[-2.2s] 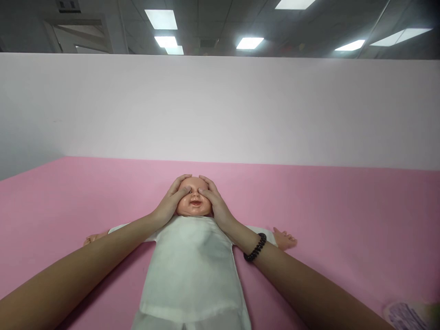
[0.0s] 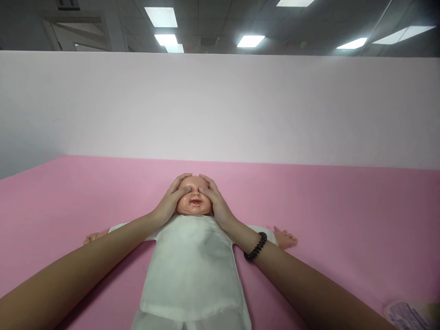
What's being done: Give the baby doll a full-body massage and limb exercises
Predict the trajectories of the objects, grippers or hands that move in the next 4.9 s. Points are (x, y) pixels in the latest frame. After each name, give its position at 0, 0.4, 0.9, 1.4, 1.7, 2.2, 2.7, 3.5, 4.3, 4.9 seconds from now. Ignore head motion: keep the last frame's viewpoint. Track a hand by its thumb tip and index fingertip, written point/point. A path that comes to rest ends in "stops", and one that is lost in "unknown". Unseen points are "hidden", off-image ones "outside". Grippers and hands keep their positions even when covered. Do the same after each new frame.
left hand: (192, 186)/(192, 175) (188, 184)/(191, 176) (187, 184)/(191, 176) (191, 186)/(192, 176) (192, 185)/(191, 176) (190, 184)/(191, 176) (185, 182)/(191, 176) (188, 185)/(191, 175) (197, 214)/(190, 175) (196, 212)/(189, 174)
right hand: (202, 187)/(199, 176) (203, 185)/(200, 176) (203, 185)/(200, 176) (200, 187)/(199, 176) (201, 187)/(199, 176) (201, 187)/(198, 176) (204, 183)/(199, 176) (201, 185)/(199, 173) (194, 213)/(203, 174) (195, 212)/(202, 174)

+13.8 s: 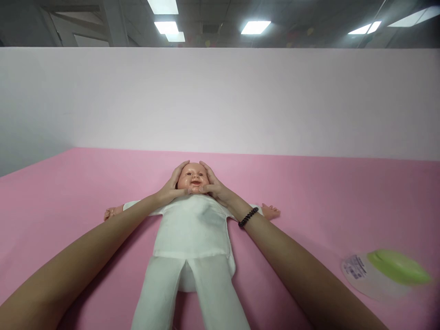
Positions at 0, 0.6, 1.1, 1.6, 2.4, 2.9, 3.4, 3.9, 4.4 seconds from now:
baby doll in white onesie: (192, 240) (192, 239) (192, 240) (192, 240) (192, 240) (192, 240) (192, 240) (193, 239) (194, 227)
left hand: (193, 189)/(189, 161) (193, 189)/(189, 161) (190, 184)/(189, 161) (189, 178)/(189, 161) (184, 173)/(189, 161) (182, 169)/(186, 163) (179, 171)/(184, 172) (177, 179)/(181, 183) (179, 179)/(180, 184)
right hand: (197, 189)/(202, 162) (198, 185)/(201, 162) (201, 175)/(200, 161) (199, 175)/(200, 161) (203, 173)/(200, 161) (205, 169)/(201, 161) (203, 179)/(198, 178) (210, 180)/(204, 183) (215, 177)/(208, 175)

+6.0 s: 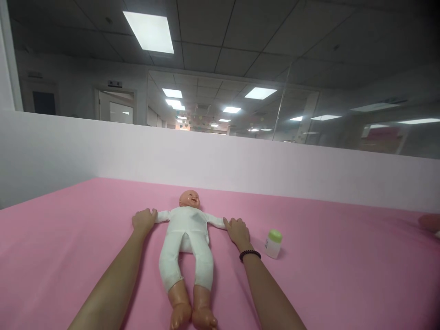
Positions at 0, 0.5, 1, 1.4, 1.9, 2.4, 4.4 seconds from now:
right hand: (226, 219)/(230, 223) (230, 225)/(225, 218) (225, 220)/(230, 222) (228, 217)/(232, 220) (234, 226)/(228, 219) (229, 226)/(226, 219) (226, 225)/(223, 228)

